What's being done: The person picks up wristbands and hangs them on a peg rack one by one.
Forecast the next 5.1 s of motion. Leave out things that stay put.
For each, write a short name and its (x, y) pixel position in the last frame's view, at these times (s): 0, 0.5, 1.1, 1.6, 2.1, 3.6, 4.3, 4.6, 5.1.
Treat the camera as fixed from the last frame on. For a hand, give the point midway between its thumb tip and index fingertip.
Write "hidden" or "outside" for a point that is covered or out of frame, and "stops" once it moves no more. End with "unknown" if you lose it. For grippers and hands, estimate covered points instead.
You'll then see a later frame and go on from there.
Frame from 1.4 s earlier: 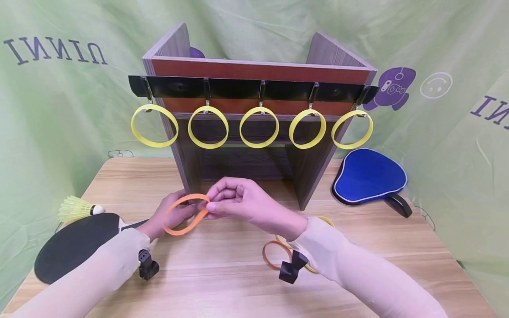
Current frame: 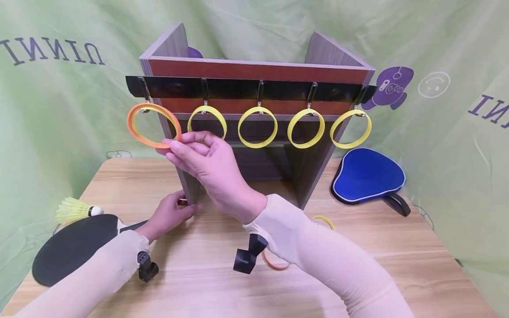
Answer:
orange wristband: (276, 258) (276, 258) (276, 258) (276, 258) (276, 258) (249, 255) (218, 196) (212, 168) (202, 133)
right hand: (176, 141) (173, 156) (212, 191) (253, 219) (266, 241) (258, 244) (240, 190) (237, 163) (229, 138)

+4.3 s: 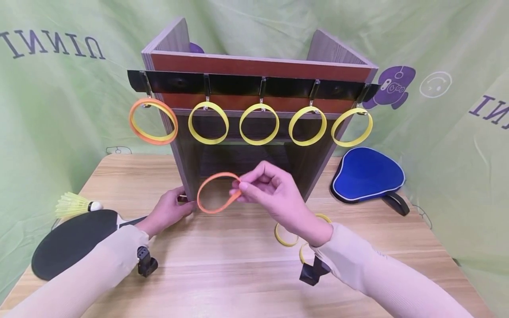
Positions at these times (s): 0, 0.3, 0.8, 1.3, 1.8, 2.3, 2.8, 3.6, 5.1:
orange wristband: (220, 193) (214, 165) (204, 129) (205, 118) (206, 123) stops
yellow wristband: (286, 234) (286, 234) (286, 234) (286, 234) (286, 234) (286, 234) (286, 234) (286, 234) (273, 225)
right hand: (241, 187) (239, 161) (230, 134) (228, 129) (227, 137) (232, 150) (234, 169) (283, 221) (283, 217)

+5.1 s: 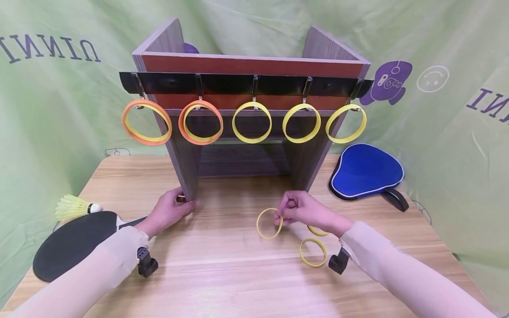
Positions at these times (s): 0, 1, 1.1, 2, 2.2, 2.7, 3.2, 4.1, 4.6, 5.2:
yellow wristband: (270, 223) (261, 155) (263, 145) (257, 115) (255, 119) stops
right hand: (281, 215) (285, 150) (288, 142) (280, 123) (277, 125) (273, 133) (273, 150) (319, 211) (329, 218) (329, 218)

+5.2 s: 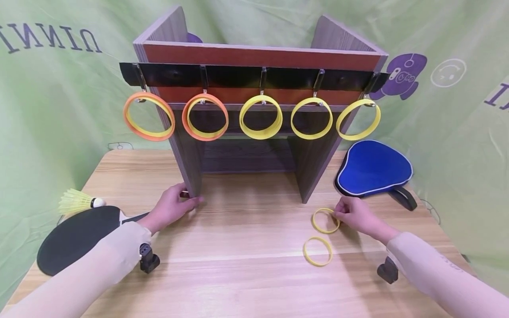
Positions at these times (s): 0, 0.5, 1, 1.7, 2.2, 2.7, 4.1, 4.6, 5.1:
yellow wristband: (325, 221) (325, 221) (310, 201) (321, 128) (316, 117) (310, 118) stops
right hand: (336, 217) (336, 217) (324, 198) (346, 128) (341, 116) (330, 122) (320, 181) (321, 230) (322, 246)

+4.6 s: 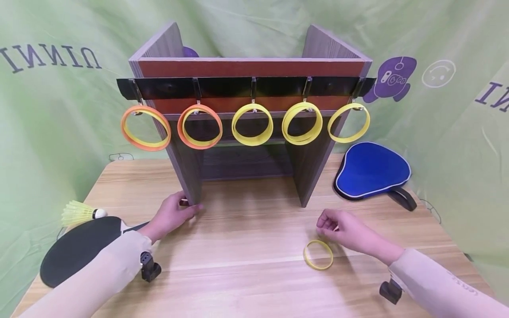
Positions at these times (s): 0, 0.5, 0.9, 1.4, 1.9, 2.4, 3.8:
yellow wristband: (318, 255) (318, 255) (318, 255) (316, 252) (317, 231) (324, 203) (360, 116)
right hand: (319, 233) (321, 249) (322, 247) (324, 244) (330, 227) (339, 199) (387, 111)

